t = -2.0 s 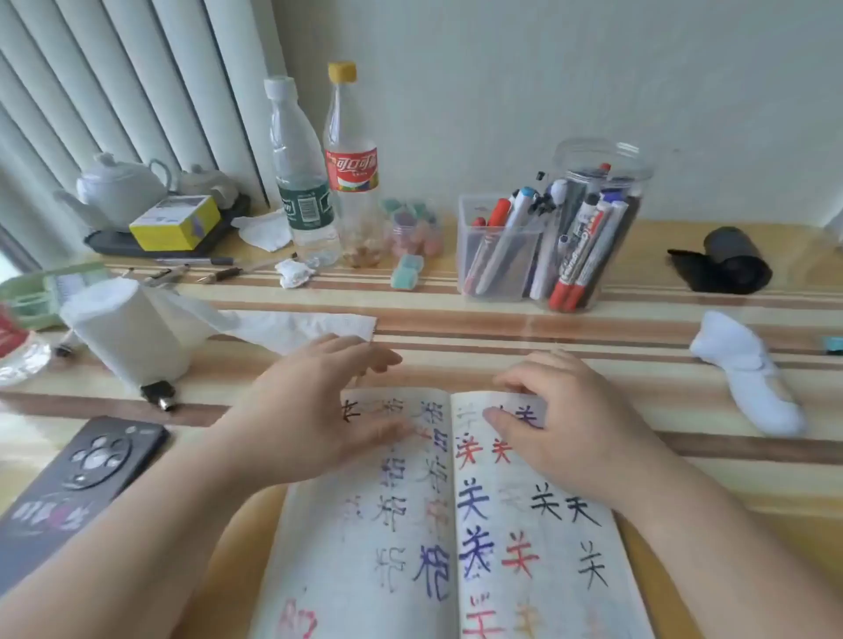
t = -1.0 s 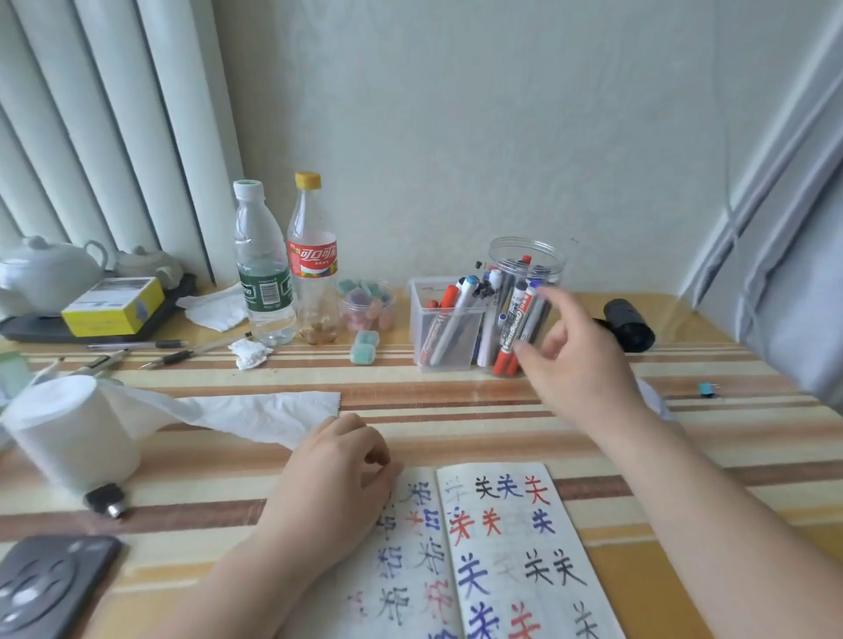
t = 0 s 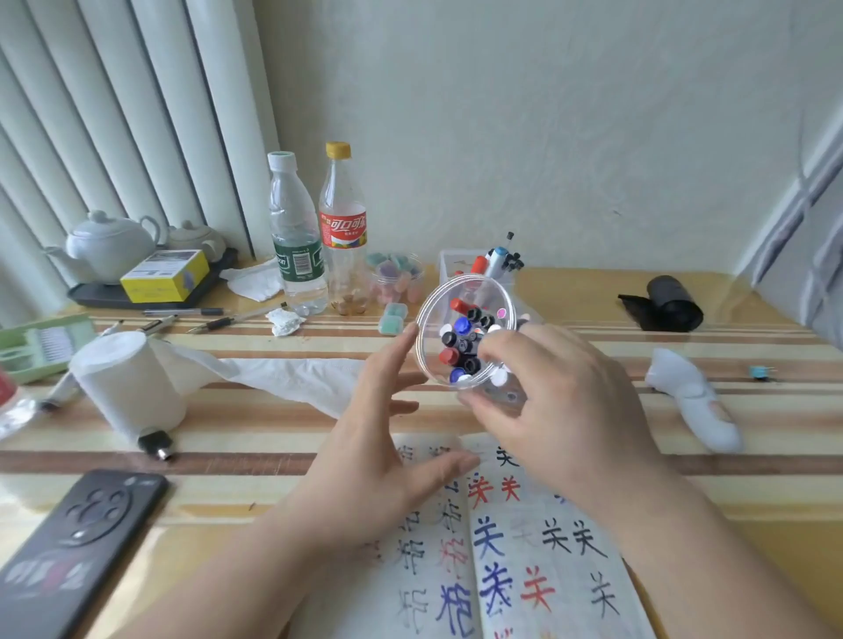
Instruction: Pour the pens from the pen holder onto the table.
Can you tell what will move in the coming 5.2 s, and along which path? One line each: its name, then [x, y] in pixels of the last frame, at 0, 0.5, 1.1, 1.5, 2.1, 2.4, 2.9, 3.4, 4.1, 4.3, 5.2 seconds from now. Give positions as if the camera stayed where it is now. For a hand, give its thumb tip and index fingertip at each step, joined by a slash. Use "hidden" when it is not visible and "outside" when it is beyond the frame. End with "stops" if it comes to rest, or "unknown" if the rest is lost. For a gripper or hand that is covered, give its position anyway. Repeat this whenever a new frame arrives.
clear round plastic jar: [479, 343] [469, 371] [488, 341] [478, 348] [469, 311] [481, 290] [436, 288] [448, 288] [448, 266] [436, 276] [564, 323]
bunch of thick red, blue and black markers: [472, 343] [485, 371] [476, 346] [465, 358] [454, 335] [461, 316] [428, 328] [437, 333] [433, 333] [430, 338] [482, 379]
left hand: [472, 456]/[418, 327] [434, 409]/[367, 321] [397, 321]/[441, 329] [356, 337]/[398, 338] [368, 311]/[411, 326] [449, 358]/[433, 328] [454, 403]/[366, 307] [450, 405]/[360, 309] [447, 405]/[361, 309] [447, 405]/[368, 312] [488, 430]/[427, 325]
right hand: [468, 393]/[485, 361] [534, 357]/[551, 343] [544, 323]/[527, 300] [506, 354]/[547, 302] [486, 301]/[536, 248] [485, 249]/[545, 219] [421, 249]/[489, 209] [438, 233]/[500, 213] [441, 204]/[512, 185] [415, 207]/[485, 188] [598, 278]/[619, 287]

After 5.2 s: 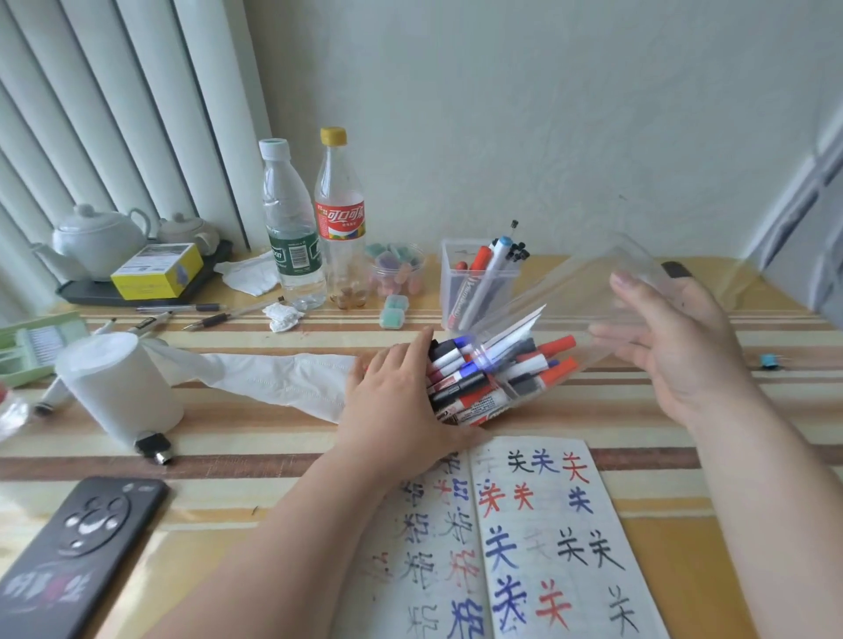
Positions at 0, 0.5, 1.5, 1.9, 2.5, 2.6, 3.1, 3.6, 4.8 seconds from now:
clear round plastic jar: [573, 316] [637, 321] [589, 450] [653, 306] [599, 273] stops
bunch of thick red, blue and black markers: [487, 374] [484, 379] [480, 378] [487, 382] [473, 381] [475, 380] [476, 400] [481, 392] [461, 380]
white marker with red cap: hidden hidden hidden hidden [486, 470] [486, 470] [484, 488] [467, 437] [468, 417]
left hand: [496, 428]/[430, 320] [493, 420]/[442, 335] [519, 424]/[464, 344] [518, 428]/[472, 343] [480, 380]/[442, 350] [481, 380]/[447, 351] [507, 435]/[431, 355] [491, 454]/[445, 359] [491, 436]/[431, 334]
right hand: [610, 270]/[630, 278] [695, 266]/[703, 286] [533, 382]/[588, 339] [615, 303]/[760, 183] [559, 278]/[653, 238] [561, 295]/[659, 270] [507, 496]/[530, 341] [504, 418]/[535, 337] [487, 352]/[490, 336]

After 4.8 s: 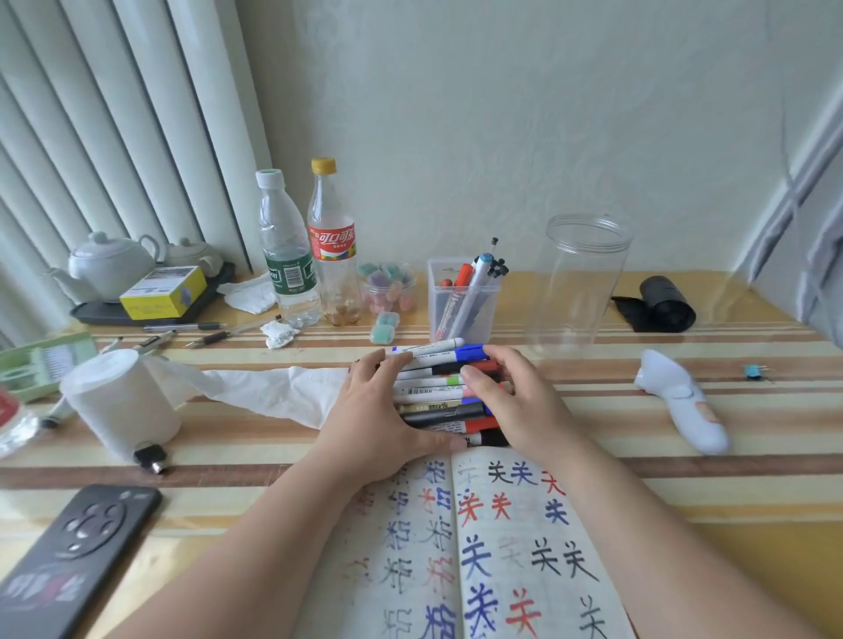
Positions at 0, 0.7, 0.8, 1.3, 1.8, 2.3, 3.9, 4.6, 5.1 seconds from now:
bunch of thick red, blue and black markers: [437, 390] [456, 379] [449, 384] [450, 380] [458, 381] [449, 374] [351, 386] stops
bunch of assorted thin pens and markers: [469, 294] [469, 294] [469, 294] [469, 294] [469, 294] [469, 294] [469, 294] [481, 272] [490, 264]
open notebook with Chinese characters: [458, 553] [458, 553] [458, 553] [456, 501] [456, 518] [451, 513] [448, 531] stops
white marker with red cap: [448, 427] [337, 424] stops
left hand: [468, 445]/[415, 348] [482, 381]/[425, 313] [449, 314]/[411, 290] [468, 340]/[444, 335] [451, 444]/[455, 336] [442, 447]/[451, 346] [587, 455]/[526, 514] [417, 361]/[421, 367] [434, 371]/[409, 333]
right hand: [464, 364]/[472, 348] [461, 379]/[493, 355] [464, 374]/[496, 350] [482, 373]/[495, 336] [466, 384]/[504, 351] [421, 400]/[449, 351] [408, 532]/[420, 493] [441, 309]/[433, 279] [460, 282]/[488, 287]

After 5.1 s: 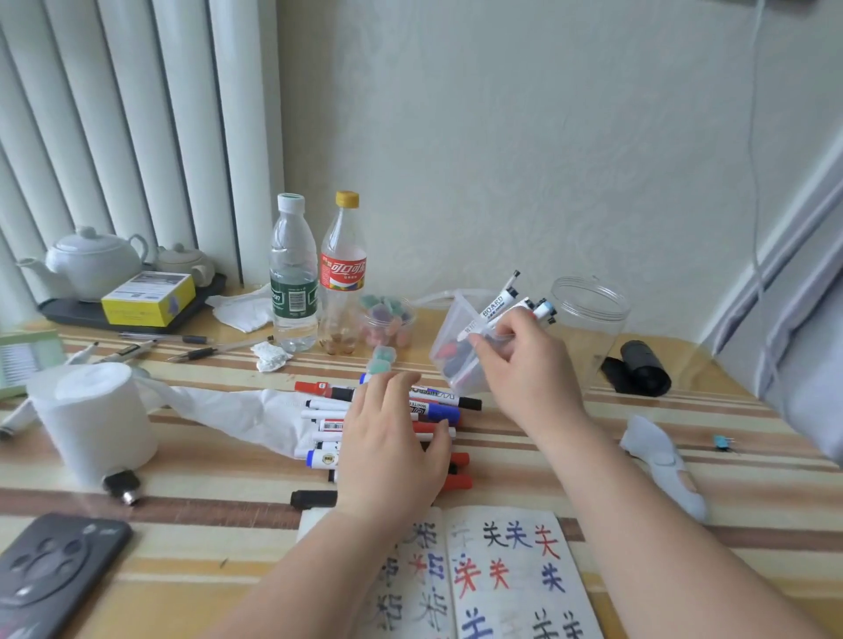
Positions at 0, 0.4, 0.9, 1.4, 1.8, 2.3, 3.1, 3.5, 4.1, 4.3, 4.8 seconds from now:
clear square lidded pen box: [477, 345] [553, 391] [541, 441] [581, 434] [611, 435] [628, 428] [606, 398] [632, 385] [675, 362] [672, 355] [658, 358]
bunch of assorted thin pens and markers: [498, 316] [574, 361] [555, 401] [577, 390] [570, 428] [571, 440] [560, 439] [562, 446] [566, 458] stops
white marker with red cap: hidden hidden hidden [605, 384] [568, 455] [597, 468] [583, 459] [605, 506] [649, 603] stops
white marker with light blue ends: hidden [610, 324] [590, 371] [608, 354] [570, 437] [576, 457] [568, 439] [583, 466] [609, 517] stops
left hand: [441, 419]/[418, 378] [453, 414]/[419, 362] [545, 490]/[491, 378] [524, 460]/[485, 397] [500, 462]/[472, 413] [503, 473]/[477, 430] [506, 479]/[481, 432] [494, 469]/[471, 425] [492, 470]/[471, 432] [492, 469]/[470, 438] [499, 462]/[475, 446]
right hand: [474, 333]/[501, 342] [581, 394]/[619, 398] [563, 442]/[599, 423] [576, 463]/[571, 376] [604, 488]/[585, 389] [634, 477]/[590, 379] [639, 415]/[553, 344] unknown

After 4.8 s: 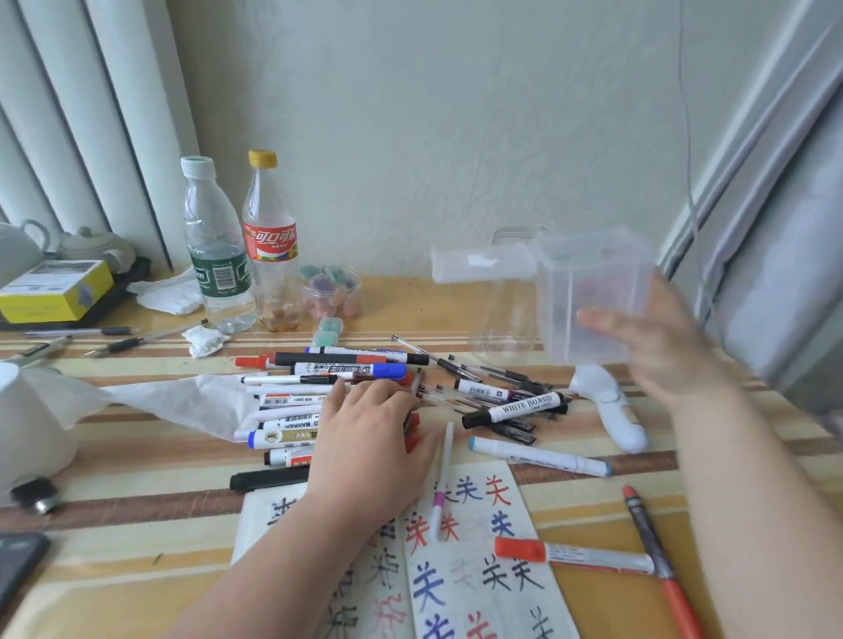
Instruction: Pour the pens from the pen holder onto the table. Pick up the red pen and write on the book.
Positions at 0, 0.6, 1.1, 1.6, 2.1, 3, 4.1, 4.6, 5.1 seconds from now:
clear square lidded pen box: [593, 298] [441, 325] [392, 281] [397, 297] stops
white marker with red cap: [573, 555] [573, 555] [573, 555] [573, 555] [531, 552] [524, 482] [454, 413] [462, 395] [464, 409]
gray pen with long red cap: [661, 564] [661, 564] [661, 564] [661, 564] [661, 564] [593, 489] [481, 391] hidden hidden
thin white pen with purple band: [441, 481] [441, 481] [441, 481] [441, 481] [452, 479] [470, 443] hidden hidden [476, 405]
white marker with light blue ends: [540, 457] [540, 457] [540, 457] [540, 457] [540, 457] [540, 457] [488, 429] [480, 434] [550, 442]
left hand: [444, 418]/[423, 406] [450, 407]/[380, 338] [432, 424]/[414, 433] [426, 425]/[413, 430] [489, 475]/[476, 464] [463, 472]/[475, 461] [433, 442]/[441, 422] [443, 406]/[446, 403] [468, 397]/[442, 359]
right hand: [570, 322]/[582, 280] [435, 343]/[487, 272] [394, 300]/[425, 230] [408, 285]/[430, 259] [463, 358]/[460, 345] [576, 438]/[575, 414] [494, 420]/[489, 414] [474, 431]/[495, 427] [480, 405]/[472, 399]

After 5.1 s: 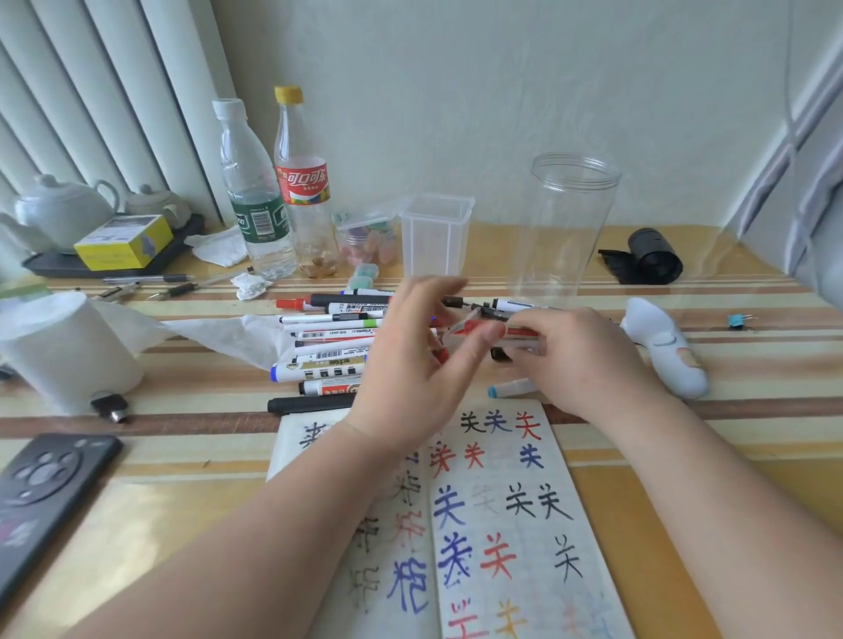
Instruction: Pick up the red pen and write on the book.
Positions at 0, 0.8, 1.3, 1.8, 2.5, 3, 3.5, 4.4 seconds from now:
open notebook with Chinese characters: [435, 524] [418, 539] [439, 535] [443, 532] [445, 549] [435, 527] stops
white marker with red cap: [336, 386] [336, 386] [336, 386] [336, 386] [362, 397] [373, 384] [372, 364] [391, 374]
white marker with red cap: [490, 340] [508, 356] [520, 367] stops
thin white pen with purple band: [507, 343] [474, 377] [459, 375] [459, 375] [450, 375] hidden hidden hidden
left hand: [492, 324]/[466, 287] outside/[345, 574] outside/[398, 595] [419, 508]/[414, 450] [362, 504]/[349, 400] [331, 472]/[276, 419] [348, 410]/[340, 382] [367, 428]/[379, 416]
right hand: [511, 342]/[503, 336] [477, 378]/[480, 379] [445, 427]/[463, 410] [436, 436]/[455, 413] [431, 387]/[419, 372] [425, 385]/[415, 370] [429, 332]/[417, 347] [359, 401]/[357, 390]

